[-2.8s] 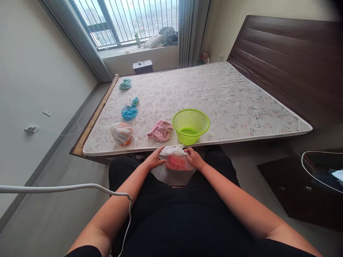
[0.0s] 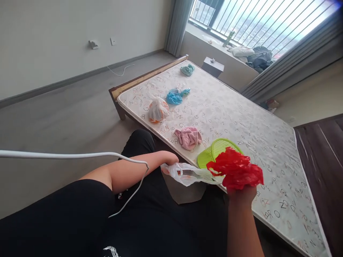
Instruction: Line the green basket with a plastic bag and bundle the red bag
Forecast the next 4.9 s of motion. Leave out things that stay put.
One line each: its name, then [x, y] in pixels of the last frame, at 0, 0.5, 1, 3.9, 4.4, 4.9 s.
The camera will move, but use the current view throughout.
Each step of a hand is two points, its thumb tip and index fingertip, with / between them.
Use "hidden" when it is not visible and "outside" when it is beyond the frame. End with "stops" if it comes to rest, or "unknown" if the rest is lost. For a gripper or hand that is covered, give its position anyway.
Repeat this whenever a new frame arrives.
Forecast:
white plastic bag with orange print: [185, 174] [174, 181] [173, 176] [238, 154] [232, 152] [227, 151]
red plastic bag: [236, 170] [194, 126] [183, 125] stops
right hand: [241, 168]/[233, 161] [197, 128]/[197, 131] [183, 156]/[184, 155] [238, 178]/[254, 174] unknown

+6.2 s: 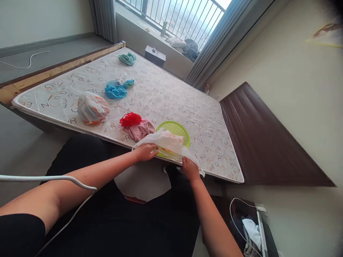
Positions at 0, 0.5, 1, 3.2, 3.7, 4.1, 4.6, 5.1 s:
white plastic bag with orange print: [167, 144] [171, 140] [160, 140] [168, 138] [168, 138] [168, 138] [163, 132] [166, 135]
green plastic basket: [173, 137] [173, 137] [173, 137] hidden hidden [166, 138] [163, 134] [166, 136]
left hand: [157, 151]/[158, 150] [160, 137]/[158, 132] [149, 131]/[150, 126] unknown
right hand: [183, 158]/[180, 159] [182, 143]/[183, 144] [175, 149]/[180, 140] [157, 143]/[157, 135] unknown

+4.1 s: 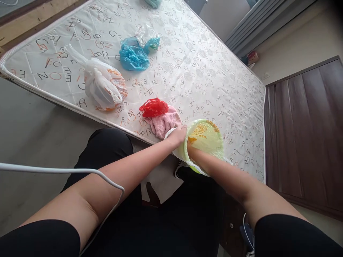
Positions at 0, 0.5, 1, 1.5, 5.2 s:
white plastic bag with orange print: [203, 144] [201, 138] [200, 139] [198, 138] [198, 138]
green plastic basket: [202, 147] [198, 140] stops
left hand: [185, 123]/[185, 128] [202, 157]/[196, 154] [195, 167]/[187, 160] [188, 167]/[187, 164] [198, 146]/[202, 137]

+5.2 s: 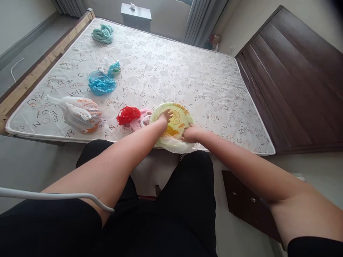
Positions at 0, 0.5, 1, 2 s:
left hand: [176, 133]/[179, 125] [188, 132]/[183, 131] [193, 146]/[190, 132] [137, 115]/[146, 114]
right hand: [181, 140]/[185, 141] [187, 120]/[186, 112] [186, 117]/[185, 111] [200, 127]/[184, 120]

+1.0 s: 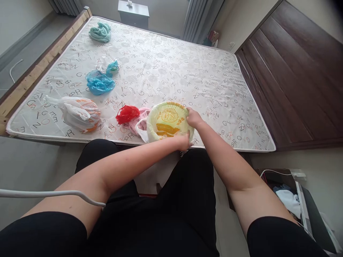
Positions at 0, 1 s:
left hand: [192, 144]/[189, 130] [136, 114]/[144, 113]
right hand: [184, 115]/[184, 109] [198, 124]/[182, 118]

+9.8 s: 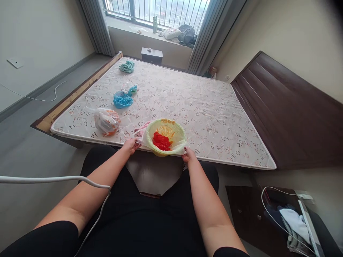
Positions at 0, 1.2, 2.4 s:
left hand: [141, 137]/[139, 137] [153, 130]/[151, 128] [162, 119]/[157, 121]
right hand: [183, 145]/[185, 146] [180, 134]/[182, 133] [178, 127]/[178, 127]

